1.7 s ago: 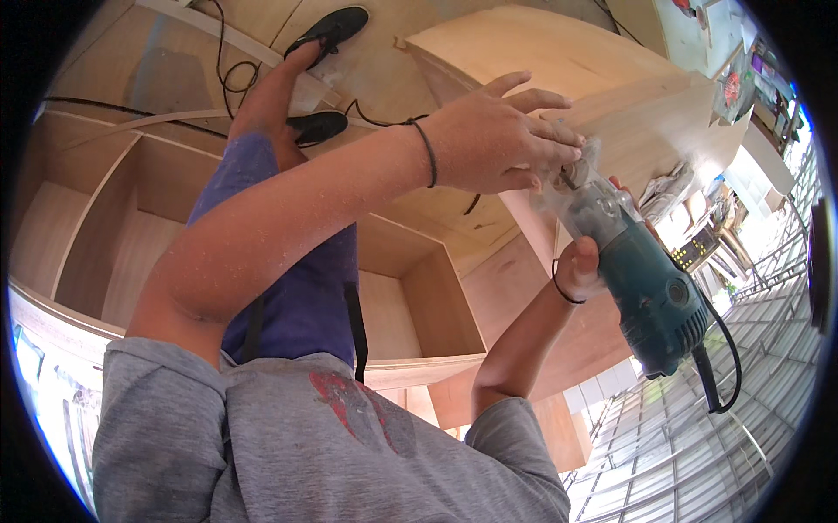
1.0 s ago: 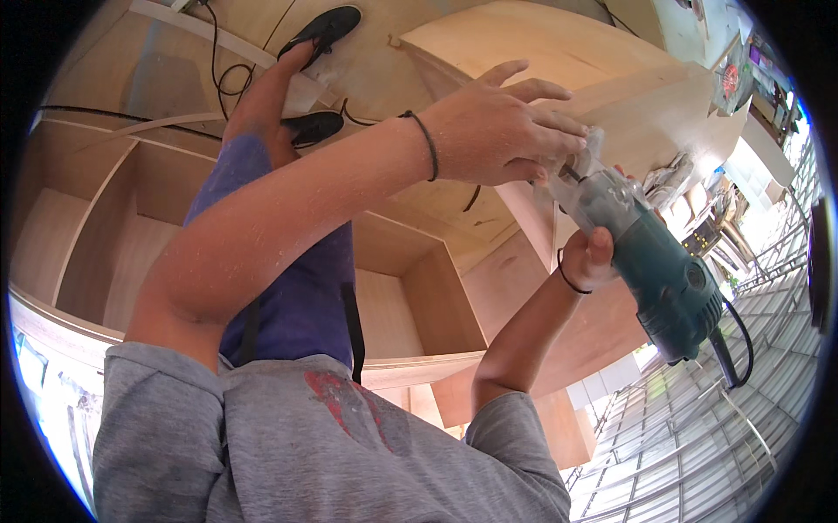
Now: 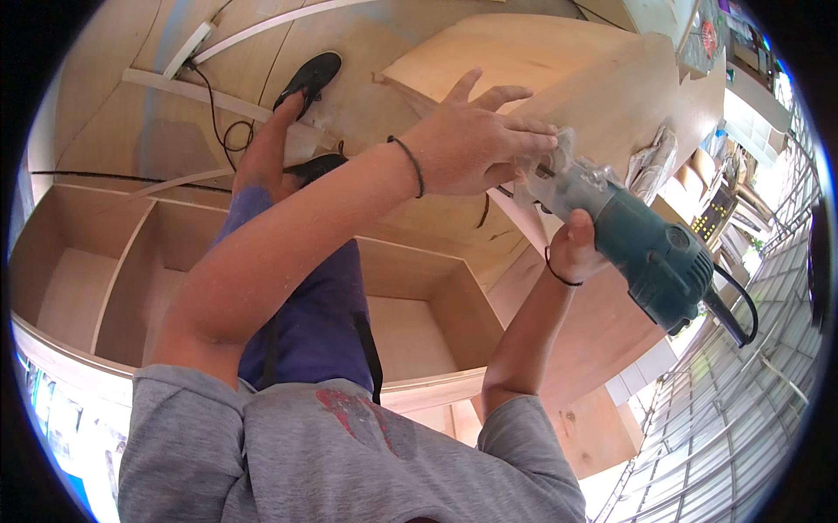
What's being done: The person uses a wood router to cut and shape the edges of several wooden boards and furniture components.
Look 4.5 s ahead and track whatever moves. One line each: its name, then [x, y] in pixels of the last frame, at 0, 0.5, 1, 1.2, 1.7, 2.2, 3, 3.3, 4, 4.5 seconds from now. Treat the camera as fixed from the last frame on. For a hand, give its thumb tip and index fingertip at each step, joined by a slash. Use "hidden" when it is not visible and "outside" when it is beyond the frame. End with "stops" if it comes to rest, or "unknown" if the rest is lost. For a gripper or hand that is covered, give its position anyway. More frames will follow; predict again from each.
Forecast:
teal wood router: [634, 241] [624, 239] [620, 253] [621, 252] [623, 254] [613, 261] [624, 251] [634, 243] stops
black router power cord: [484, 212] [484, 212] [443, 264] [456, 239] [482, 237] [474, 230] [511, 213] [520, 206] [522, 188] [523, 187]
left hand: [511, 171]/[552, 143] [464, 211]/[461, 197] [426, 259]/[434, 246] [471, 202]/[482, 177] [510, 189]/[531, 156] [495, 197]/[515, 165] [511, 184]/[536, 153] [518, 178]/[541, 147] [518, 168]/[545, 141] [522, 170]/[549, 144]
right hand: [570, 211]/[631, 188] [567, 214]/[633, 195] [562, 227]/[632, 207] [562, 227]/[633, 205] [564, 234]/[637, 212] [552, 249]/[627, 211] [570, 235]/[636, 205] [580, 226]/[640, 197] [582, 217]/[638, 194] [583, 217]/[637, 194]

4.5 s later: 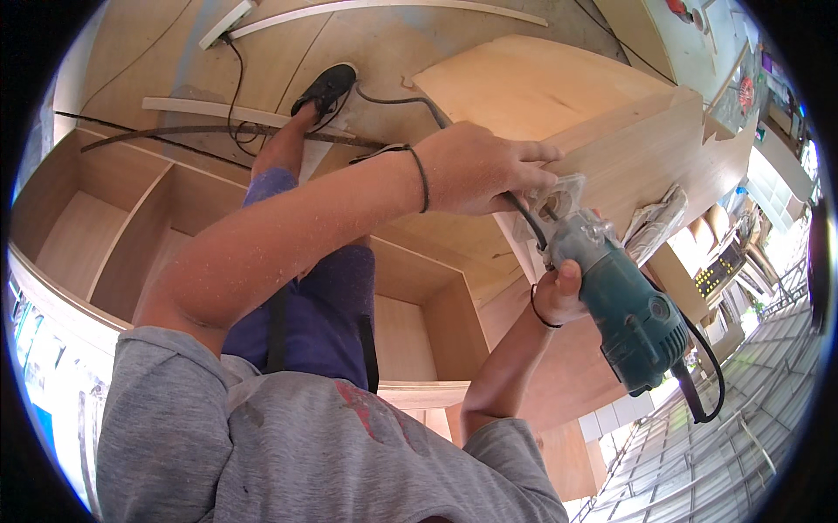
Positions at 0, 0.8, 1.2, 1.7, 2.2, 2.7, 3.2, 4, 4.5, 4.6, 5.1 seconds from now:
teal wood router: [618, 293] [615, 295] [615, 296] [603, 296] [599, 303] [593, 308] [604, 302] [625, 289] stops
black router power cord: [526, 216] [520, 217] [516, 222] [501, 224] [498, 231] [494, 238] [496, 239] [530, 221] [545, 215] [541, 215] [533, 214]
left hand: [518, 206]/[549, 185] [507, 209]/[551, 185] [512, 218]/[549, 191] [496, 218]/[537, 191] [493, 223]/[523, 200] [486, 232]/[521, 204] [488, 233]/[529, 204] [511, 211]/[554, 190] [528, 206]/[555, 189] [528, 203]/[557, 187] [524, 205]/[564, 183]
right hand: [567, 265]/[631, 249] [568, 268]/[635, 251] [565, 277]/[635, 250] [547, 277]/[626, 251] [544, 286]/[622, 255] [542, 293]/[620, 259] [555, 300]/[621, 252] [575, 270]/[638, 240] [590, 264]/[647, 234] [579, 265]/[647, 237] [581, 270]/[645, 239]

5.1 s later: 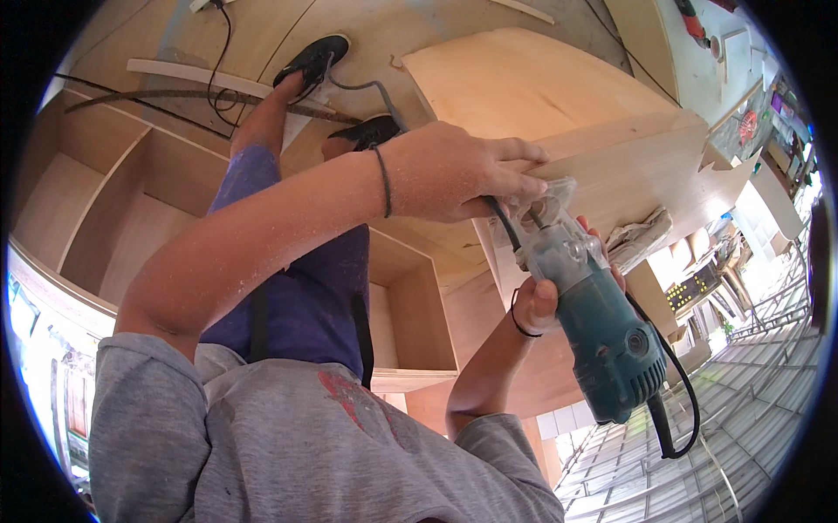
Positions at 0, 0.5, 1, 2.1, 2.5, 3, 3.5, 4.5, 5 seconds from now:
teal wood router: [597, 311] [610, 307] [589, 314] [585, 316] [565, 324] [583, 319] [606, 309] [611, 305] [624, 299]
black router power cord: [504, 221] [520, 218] [493, 223] [490, 227] [465, 234] [490, 228] [515, 215] [513, 215] [527, 211]
left hand: [495, 210]/[543, 193] [507, 202]/[559, 190] [485, 213]/[528, 196] [477, 213]/[533, 197] [459, 222]/[506, 205] [479, 213]/[533, 201] [501, 201]/[553, 189] [511, 209]/[555, 186] [519, 202]/[565, 183]
right hand: [547, 292]/[622, 265] [561, 282]/[638, 258] [531, 296]/[619, 269] [529, 298]/[620, 271] [509, 310]/[596, 275] [535, 300]/[607, 269] [561, 287]/[625, 261] [555, 276]/[636, 257] [571, 270]/[644, 248]

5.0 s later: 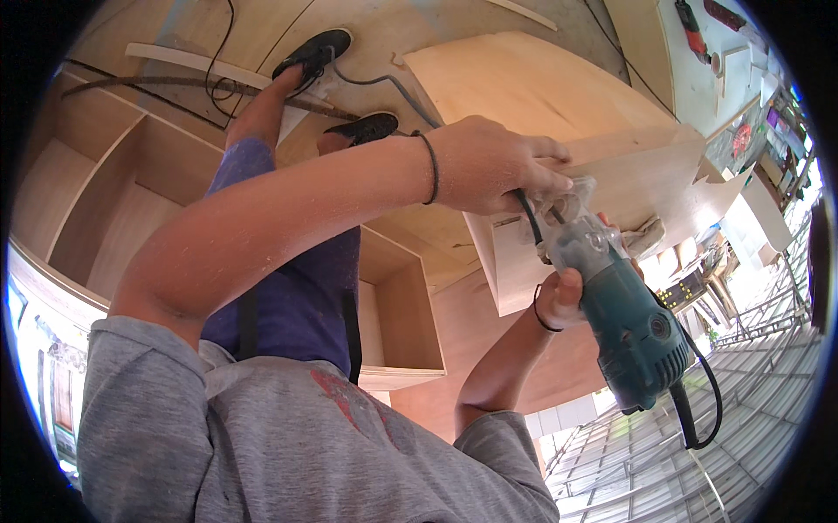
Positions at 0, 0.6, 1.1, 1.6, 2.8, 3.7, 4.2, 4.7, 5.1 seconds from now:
teal wood router: [621, 303] [600, 310] [550, 330] [587, 320] [605, 310] [624, 298] [627, 291] stops
black router power cord: [530, 216] [508, 220] [461, 231] [508, 224] [528, 217] [547, 209] [553, 201] [556, 206] [543, 208]
left hand: [523, 207]/[568, 190] [503, 209]/[552, 197] [460, 221]/[512, 213] [496, 202]/[554, 202] [518, 199]/[570, 194] [536, 190]/[586, 191] [552, 187]/[596, 181] [554, 193]/[596, 178] [546, 203]/[587, 182]
right hand: [572, 274]/[640, 255] [558, 286]/[620, 264] [504, 311]/[585, 287] [545, 292]/[617, 279] [568, 281]/[629, 270] [587, 266]/[644, 262] [596, 255]/[649, 250] [597, 262]/[651, 258] [594, 270]/[649, 255]

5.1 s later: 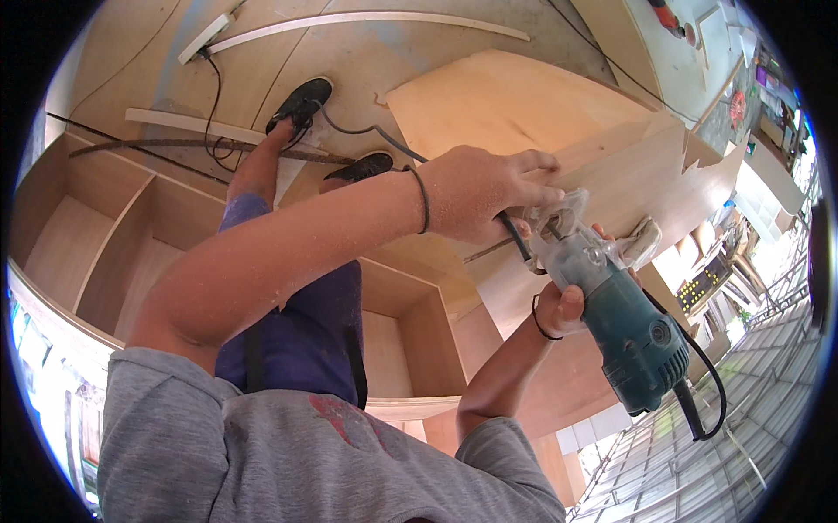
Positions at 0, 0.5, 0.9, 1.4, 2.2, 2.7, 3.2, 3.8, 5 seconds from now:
teal wood router: [618, 309] [656, 280] [681, 255] [684, 215] [692, 196] [708, 218] [711, 209] [714, 196] [707, 190]
black router power cord: [515, 234] [561, 215] [595, 183] [605, 143] [619, 131] [635, 157] [641, 149] [642, 134] [635, 131]
left hand: [518, 228]/[556, 199] [560, 203]/[592, 178] [596, 174]/[620, 155] [615, 147]/[640, 129] [626, 139]/[650, 121] [637, 154]/[655, 136] [645, 145]/[661, 132] [649, 139]/[660, 121] [640, 139]/[657, 113]
right hand: [570, 290]/[637, 261] [618, 261]/[665, 238] [646, 222]/[674, 211] [659, 181]/[683, 185] [669, 168]/[693, 172] [683, 193]/[701, 187] [689, 183]/[711, 184] [693, 167]/[716, 176] [689, 163]/[709, 172]

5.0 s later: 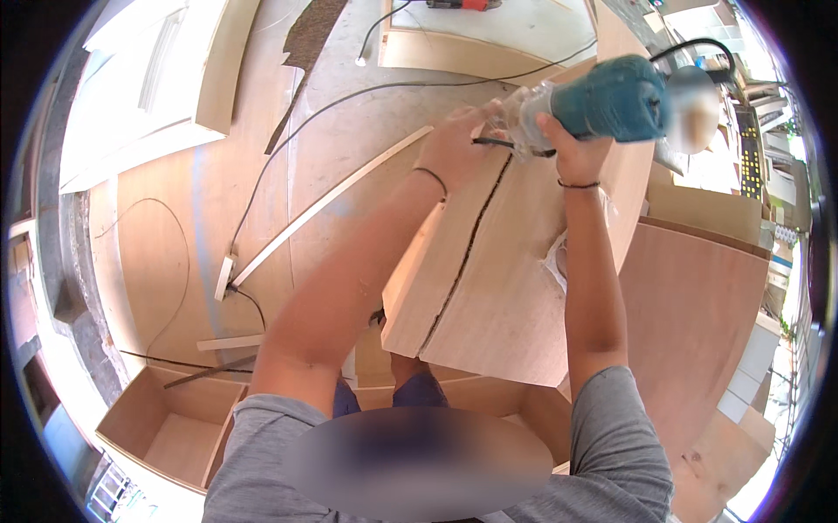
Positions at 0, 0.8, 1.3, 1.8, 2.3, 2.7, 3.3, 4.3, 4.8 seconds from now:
teal wood router: [587, 106] [563, 224] [522, 304] [449, 360] [437, 417] outside [702, 501] [713, 484] outside
black router power cord: [492, 143] [481, 246] [424, 311] [352, 338] [334, 381] [428, 349] [467, 309] [371, 282] [371, 282]
left hand: [500, 144]/[494, 107] [470, 219]/[464, 194] [434, 289]/[436, 257] [397, 336]/[399, 307] [372, 417]/[373, 393] [369, 430]/[364, 415] [404, 396]/[388, 383] [582, 516]/[597, 505] outside
right hand: [539, 115]/[567, 93] [499, 241]/[553, 175] [461, 319]/[525, 259] [444, 339]/[456, 308] [418, 422]/[455, 389] outside/[618, 494] [699, 503]/[728, 467] [710, 487]/[737, 449] outside/[665, 486]

